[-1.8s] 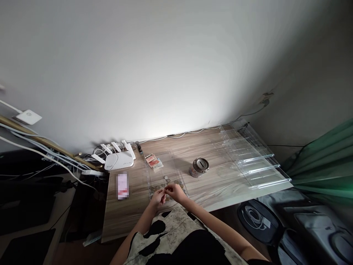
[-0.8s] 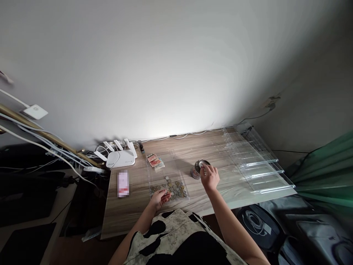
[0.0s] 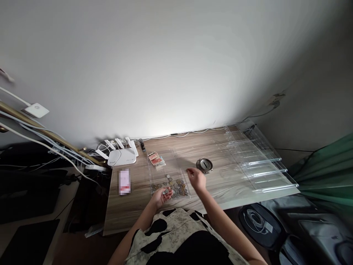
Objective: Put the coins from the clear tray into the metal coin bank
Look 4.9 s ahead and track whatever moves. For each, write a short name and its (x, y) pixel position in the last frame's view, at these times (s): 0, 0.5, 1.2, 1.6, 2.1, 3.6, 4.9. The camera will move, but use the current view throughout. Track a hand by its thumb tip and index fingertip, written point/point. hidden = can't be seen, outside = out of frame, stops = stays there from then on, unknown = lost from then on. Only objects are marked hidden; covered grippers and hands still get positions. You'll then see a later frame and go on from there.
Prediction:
small coin: (187, 171) (205, 163) hidden hidden hidden hidden hidden
small coin: hidden hidden (168, 190) (204, 161) (204, 162) hidden hidden
right hand: (187, 171)/(186, 171) (207, 164)/(205, 165) (170, 189)/(169, 190) (204, 163)/(204, 162) (204, 164)/(202, 161) (184, 175)/(183, 173) (173, 192)/(172, 194)

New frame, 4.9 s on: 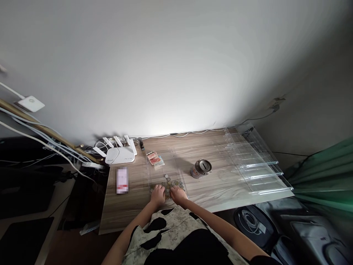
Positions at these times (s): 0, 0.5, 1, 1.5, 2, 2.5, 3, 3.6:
left hand: (166, 194)/(165, 194) (157, 182)/(159, 183) (160, 185)/(163, 185) (160, 186)/(164, 186) (161, 186)/(161, 188) unknown
right hand: (171, 192)/(170, 193) (171, 192)/(169, 192) (168, 178)/(167, 175) (166, 177)/(165, 175) (167, 183)/(167, 177) (169, 183)/(167, 182) (165, 185)/(163, 183) (165, 189)/(164, 186)

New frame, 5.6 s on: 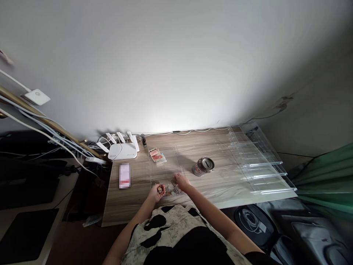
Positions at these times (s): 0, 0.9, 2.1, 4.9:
right hand: (179, 184)/(175, 179) (173, 183)/(172, 181) (175, 187)/(173, 185) (201, 163)/(199, 163)

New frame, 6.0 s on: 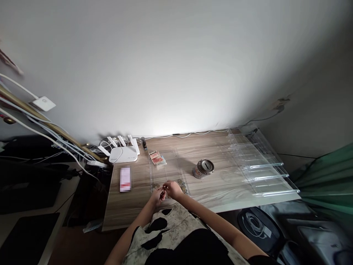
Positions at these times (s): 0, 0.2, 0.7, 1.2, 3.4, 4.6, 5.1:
small coin: (164, 188) (170, 180) (208, 167) hidden hidden hidden hidden
right hand: (166, 189)/(162, 190) (173, 181)/(170, 181) (209, 167)/(207, 166) (175, 178)/(173, 177) (165, 190)/(164, 190) (190, 172)/(186, 171) (169, 189)/(166, 188)

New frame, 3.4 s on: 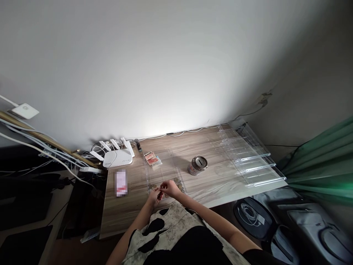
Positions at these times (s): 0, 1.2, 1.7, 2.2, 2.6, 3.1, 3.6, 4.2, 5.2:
small coin: hidden hidden (163, 188) (200, 162) hidden hidden hidden hidden hidden
small coin: hidden hidden hidden hidden hidden (164, 188) (200, 162) hidden hidden
right hand: (161, 189)/(160, 189) (184, 169)/(181, 168) (165, 188)/(162, 187) (202, 162)/(200, 161) (200, 161)/(199, 157) (166, 188)/(164, 190) (201, 163)/(201, 164) (171, 178)/(170, 178) (202, 163)/(201, 164)

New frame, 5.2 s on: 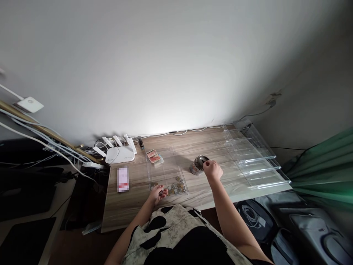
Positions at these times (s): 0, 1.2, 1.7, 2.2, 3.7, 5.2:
small coin: hidden (194, 163) (204, 162) hidden hidden hidden
right hand: (206, 163)/(204, 164) (195, 165)/(194, 163) (206, 163)/(204, 161) (169, 182)/(168, 181) (175, 179)/(173, 176) (166, 187)/(165, 185)

